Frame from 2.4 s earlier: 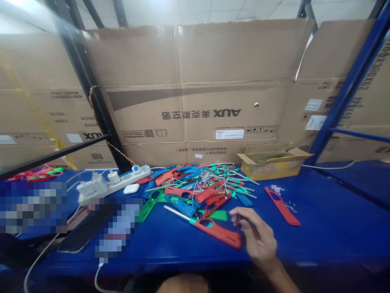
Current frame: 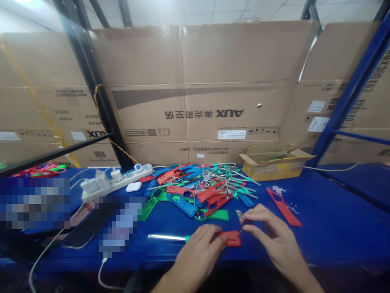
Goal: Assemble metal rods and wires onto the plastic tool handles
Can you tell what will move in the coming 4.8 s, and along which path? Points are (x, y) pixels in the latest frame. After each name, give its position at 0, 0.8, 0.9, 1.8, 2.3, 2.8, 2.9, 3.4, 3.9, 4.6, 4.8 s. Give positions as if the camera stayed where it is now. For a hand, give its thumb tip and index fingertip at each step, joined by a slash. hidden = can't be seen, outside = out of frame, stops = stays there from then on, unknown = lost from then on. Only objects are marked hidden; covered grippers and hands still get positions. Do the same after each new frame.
red lighter with metal nozzle: (208, 238) (209, 239) (208, 239) (208, 239) (211, 238) (209, 235) (210, 234) (229, 215) (228, 216) (231, 214) (234, 212)
thin screwdriver: (242, 225) (240, 227) (239, 227) (268, 200) (266, 209) (264, 223) stops
left hand: (224, 245)/(228, 240) (225, 245)/(227, 241) (224, 245)/(227, 241) (224, 245)/(227, 239) (225, 247)/(231, 238) (218, 253)/(228, 252) (219, 255)/(228, 253) (223, 257)/(228, 257) stops
right hand: (244, 224)/(243, 222) (245, 226)/(240, 221) (244, 225)/(240, 221) (267, 212)/(268, 207) (257, 222)/(254, 222) (216, 246)/(209, 232) (219, 242)/(211, 230) (231, 218)/(232, 225) (230, 219)/(237, 233) (232, 218)/(235, 231) (233, 215)/(232, 224)

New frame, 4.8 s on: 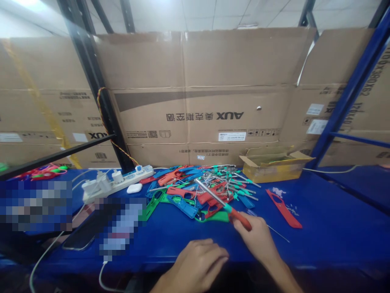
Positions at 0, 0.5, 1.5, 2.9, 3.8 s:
red lighter with metal nozzle: (235, 214) (247, 210) (253, 210) (246, 207) (259, 208)
right hand: (234, 217)/(233, 226) (245, 207)/(244, 223) (246, 206)/(247, 224) (240, 209)/(240, 210) (253, 205)/(248, 211)

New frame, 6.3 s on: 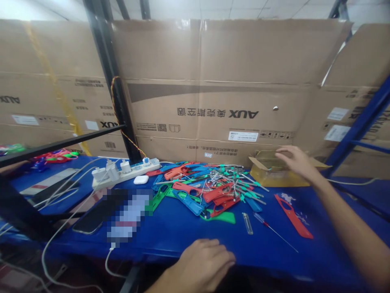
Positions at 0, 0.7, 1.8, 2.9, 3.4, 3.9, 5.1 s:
red handle shell: (216, 194) (216, 194) (215, 197) (222, 228) stops
blue handle shell: (191, 203) (191, 205) (188, 218) stops
metal rod with green collar: hidden hidden hidden hidden (239, 180) (250, 158) (232, 164)
left hand: (231, 264)/(233, 264) (199, 189)/(198, 192) (218, 179)/(221, 181) (209, 184)/(206, 181) (213, 178)/(208, 179) (213, 174)/(211, 174) (218, 175)/(222, 175)

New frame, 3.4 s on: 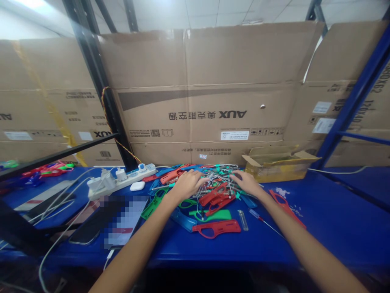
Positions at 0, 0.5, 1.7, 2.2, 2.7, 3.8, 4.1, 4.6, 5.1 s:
metal rod with green collar: (235, 178) (243, 156) (225, 163) (244, 148) (241, 150) (224, 160) (228, 157) (238, 151) (219, 166)
thin wire piece: hidden hidden hidden hidden hidden (218, 183) (215, 176) (181, 161) (185, 167)
left hand: (208, 179)/(203, 180) (207, 175)/(206, 175) (211, 175)/(216, 176) (194, 167)/(197, 165) (191, 168)/(196, 162) (226, 185)/(227, 186) (218, 175)/(217, 180) (186, 156)/(188, 159) (184, 160)/(184, 162)
right hand: (230, 176)/(230, 172) (242, 160)/(243, 159) (228, 174)/(228, 166) (245, 160)/(245, 154) (245, 160)/(243, 155) (231, 170)/(228, 166) (234, 166)/(233, 162) (243, 161)/(243, 157) (226, 172)/(226, 168)

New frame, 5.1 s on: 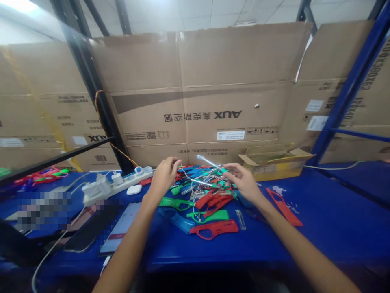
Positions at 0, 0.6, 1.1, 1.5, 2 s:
metal rod with green collar: (216, 167) (210, 222) (202, 233) (213, 216) (210, 216)
thin wire piece: (182, 168) (194, 209) (194, 211) (194, 207) (195, 211)
left hand: (180, 162)/(181, 163) (203, 233)/(211, 217) (209, 240)/(204, 232) (193, 224)/(203, 208) (195, 224)/(201, 215)
right hand: (223, 172)/(223, 168) (218, 228)/(215, 214) (220, 233)/(214, 224) (222, 223)/(224, 199) (224, 223)/(223, 223)

